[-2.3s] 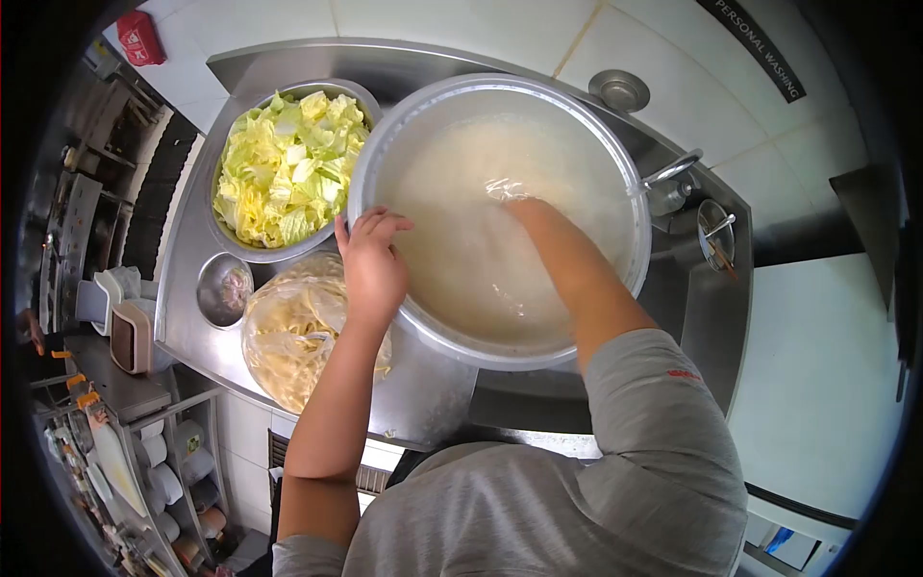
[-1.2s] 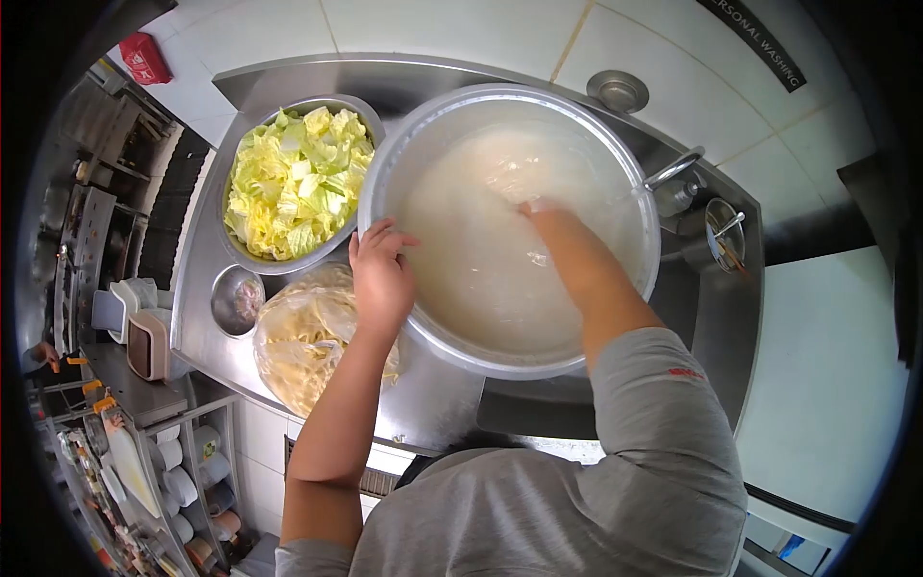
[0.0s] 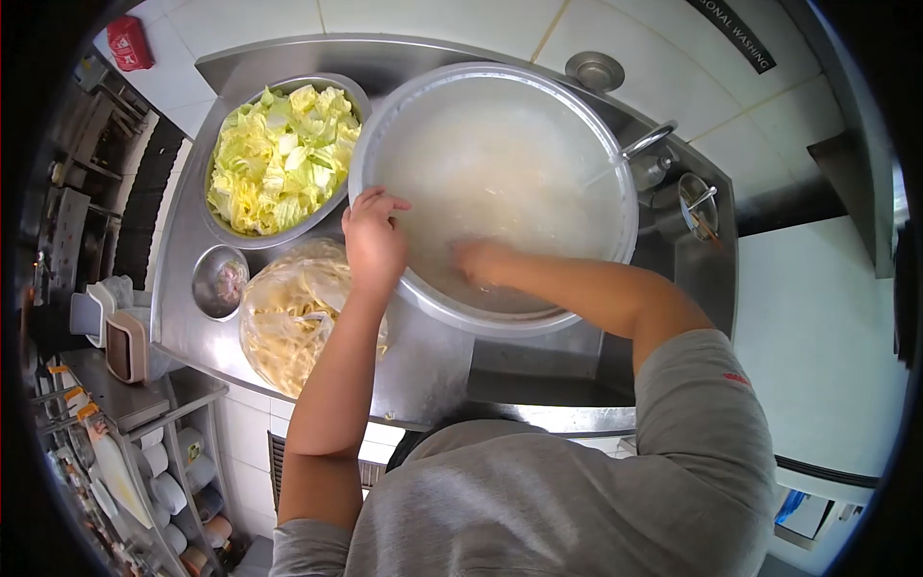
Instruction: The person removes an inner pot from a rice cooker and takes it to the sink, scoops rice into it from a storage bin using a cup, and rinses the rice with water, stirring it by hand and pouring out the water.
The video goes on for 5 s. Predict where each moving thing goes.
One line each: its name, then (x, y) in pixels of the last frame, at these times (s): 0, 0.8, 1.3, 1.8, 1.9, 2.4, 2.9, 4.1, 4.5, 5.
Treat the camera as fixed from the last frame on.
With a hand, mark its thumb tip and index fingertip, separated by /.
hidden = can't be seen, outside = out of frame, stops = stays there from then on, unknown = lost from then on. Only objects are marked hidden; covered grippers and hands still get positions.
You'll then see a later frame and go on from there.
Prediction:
left hand: (388, 221)/(403, 208) (387, 220)/(403, 207) (387, 221)/(403, 208) (388, 221)/(406, 208) (387, 222)/(406, 209) (388, 221)/(406, 208) (388, 219)/(406, 208) (388, 220)/(405, 208) (378, 221)/(373, 173) (385, 251)/(361, 219)
right hand: (467, 277)/(451, 265) (523, 271)/(526, 264) (425, 250)/(430, 247) (520, 195)/(521, 193) (529, 203)/(531, 201) (418, 248)/(416, 240) (506, 190)/(506, 186) (502, 199)/(504, 194) (523, 230)/(522, 220) (619, 214)/(627, 198)

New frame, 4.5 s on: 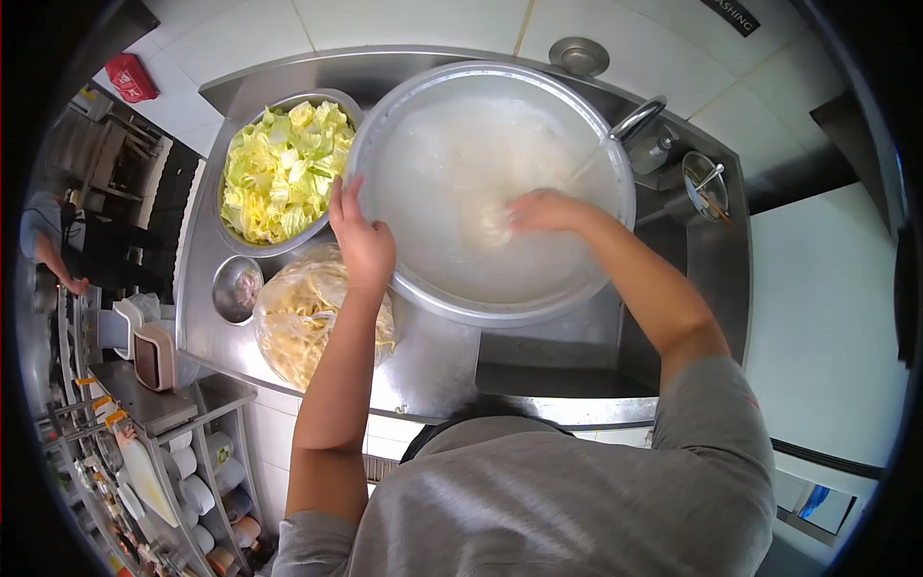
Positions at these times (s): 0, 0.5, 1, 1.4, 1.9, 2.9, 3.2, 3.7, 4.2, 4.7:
large metal rice cooker pot: (490, 193) (492, 203) (454, 295) (409, 340) (415, 330) (430, 314) (433, 308) (432, 301) (434, 300) (440, 296)
left hand: (369, 223)/(359, 179) (379, 250)/(357, 222) (317, 334)/(303, 306) (277, 396)/(257, 365) (273, 389)/(252, 353) (288, 355)/(267, 312) (295, 345)/(272, 301) (305, 335)/(284, 293) (318, 327)/(295, 283) (338, 321)/(309, 272)
right hand: (518, 221)/(518, 212) (613, 197)/(623, 181) (593, 278)/(593, 259) (553, 302)/(551, 284) (570, 268)/(550, 280) (571, 277)/(547, 279) stops

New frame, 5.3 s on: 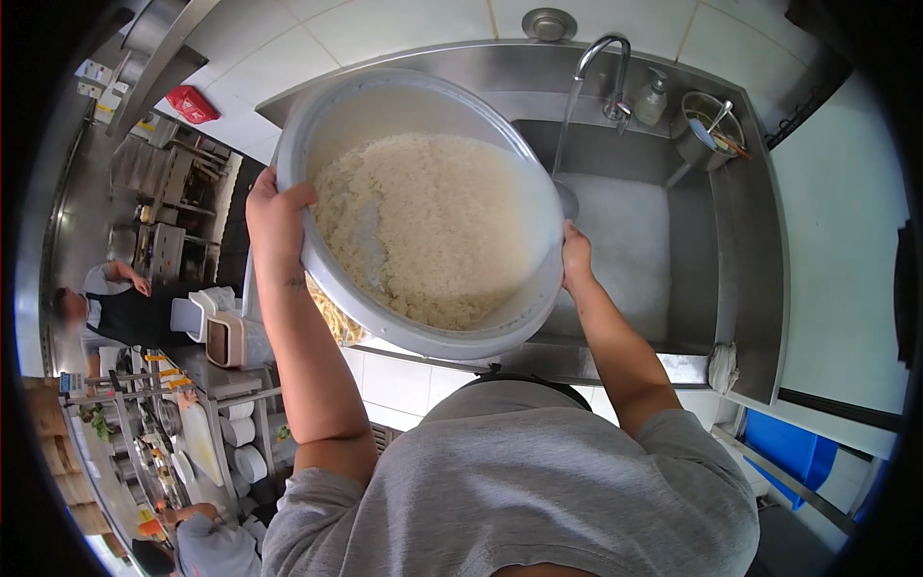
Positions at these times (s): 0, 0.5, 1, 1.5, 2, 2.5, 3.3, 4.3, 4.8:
large metal rice cooker pot: (421, 213) (456, 194) (491, 148) (473, 147) (469, 151) (468, 150) (476, 153) (481, 145) (489, 149)
left hand: (309, 189)/(304, 171) (344, 224)/(333, 221) (406, 191)/(379, 192) (391, 158)/(371, 155) (391, 168)/(374, 164) (388, 166)/(372, 162) (399, 175)/(378, 173) stops
right hand: (565, 222)/(548, 223) (608, 129)/(598, 142) (615, 96)/(609, 98) (493, 115)/(536, 102) (530, 173)/(526, 159) (445, 181)/(447, 151) (560, 104)/(567, 104) (512, 210)/(474, 198) (543, 149)/(562, 140)

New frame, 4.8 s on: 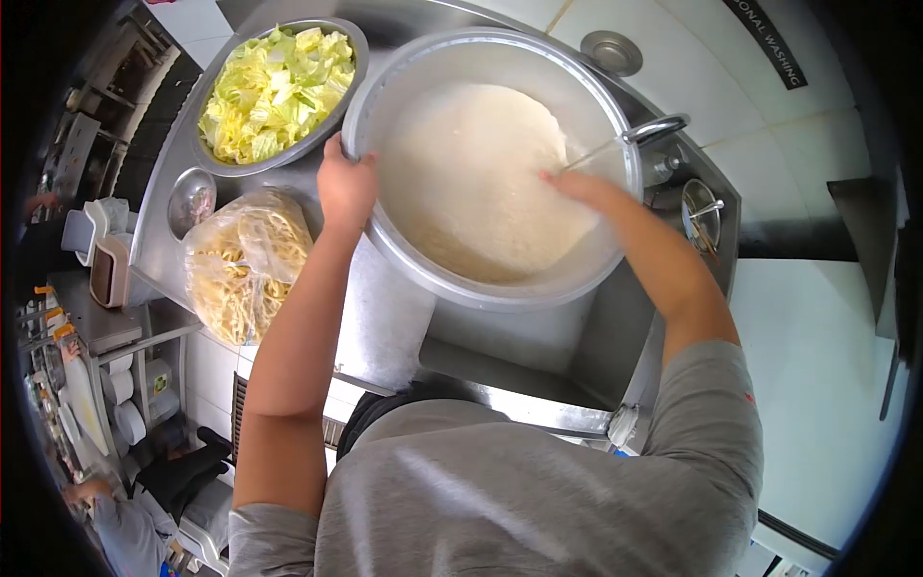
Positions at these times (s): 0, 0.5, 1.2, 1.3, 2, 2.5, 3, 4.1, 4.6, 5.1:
large metal rice cooker pot: (492, 169) (493, 168) (493, 167) (493, 168) (493, 168) (493, 164) (494, 166) (495, 172) (391, 251) (366, 284)
left hand: (370, 154)/(343, 136) (368, 153)/(343, 137) (371, 152)/(346, 132) (371, 154)/(346, 134) (370, 154)/(345, 135) (371, 152)/(348, 132) (371, 153)/(346, 135) (366, 166)/(345, 140) (248, 213)/(257, 165) (190, 274)/(194, 202)
right hand: (535, 176)/(552, 169) (558, 161)/(570, 171) (480, 230)/(458, 204) (494, 203)/(480, 179) (454, 202)/(456, 209) (429, 96)/(435, 94) (442, 205)/(428, 176) (599, 233)/(624, 224) (510, 341)/(526, 326) (477, 347)/(493, 327)

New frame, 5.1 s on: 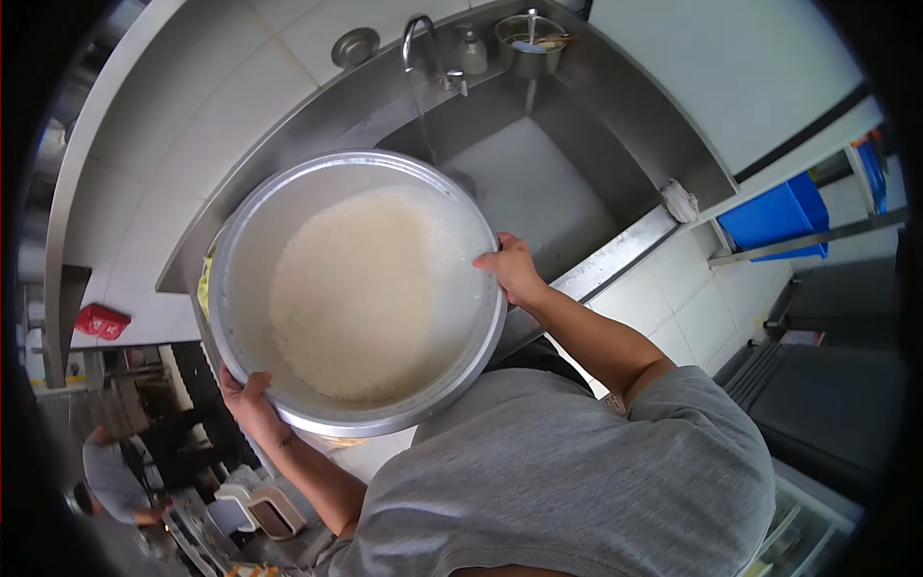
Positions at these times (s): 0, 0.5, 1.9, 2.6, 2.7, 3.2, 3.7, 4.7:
large metal rice cooker pot: (359, 293) (361, 285) (363, 267) (364, 257) (364, 257) (361, 260) (359, 250) (378, 168)
left hand: (263, 376)/(238, 346) (261, 376)/(235, 350) (259, 323)/(231, 294) (256, 289)/(231, 258) (255, 287)/(231, 258) (257, 280)/(231, 251) (234, 306)/(215, 280) (316, 254)/(304, 260)
right hand: (478, 262)/(480, 242) (456, 162)/(444, 182) (462, 185)/(453, 197) (469, 192)/(460, 201) (470, 192)/(460, 201) (465, 200)/(458, 207) (483, 192)/(462, 205) (461, 99)/(457, 77)

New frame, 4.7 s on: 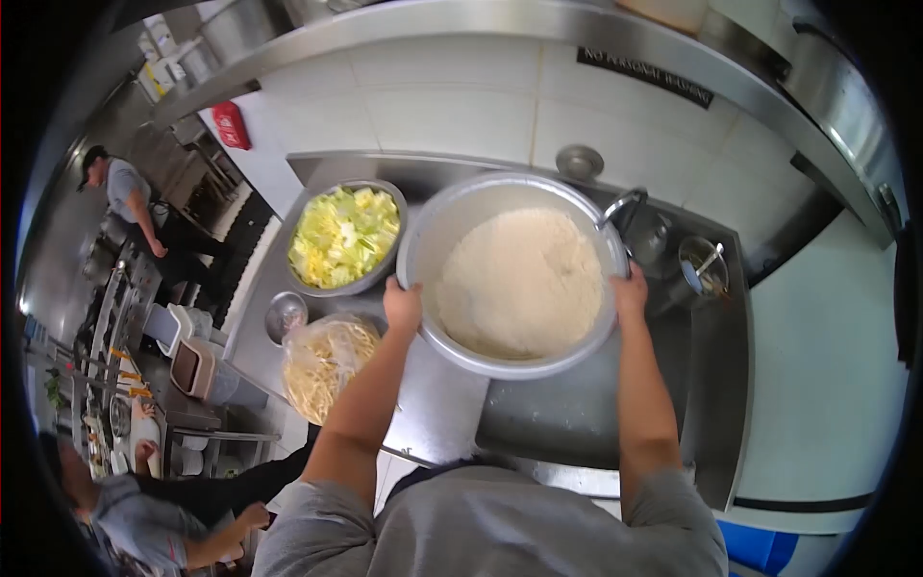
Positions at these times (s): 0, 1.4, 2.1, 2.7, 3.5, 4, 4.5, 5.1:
large metal rice cooker pot: (513, 276) (480, 290) stops
left hand: (416, 286)/(405, 278) (426, 322)/(425, 317) stops
right hand: (613, 281)/(626, 261) (548, 339)/(547, 325) (552, 336)/(552, 324) (555, 333)/(554, 319) stops

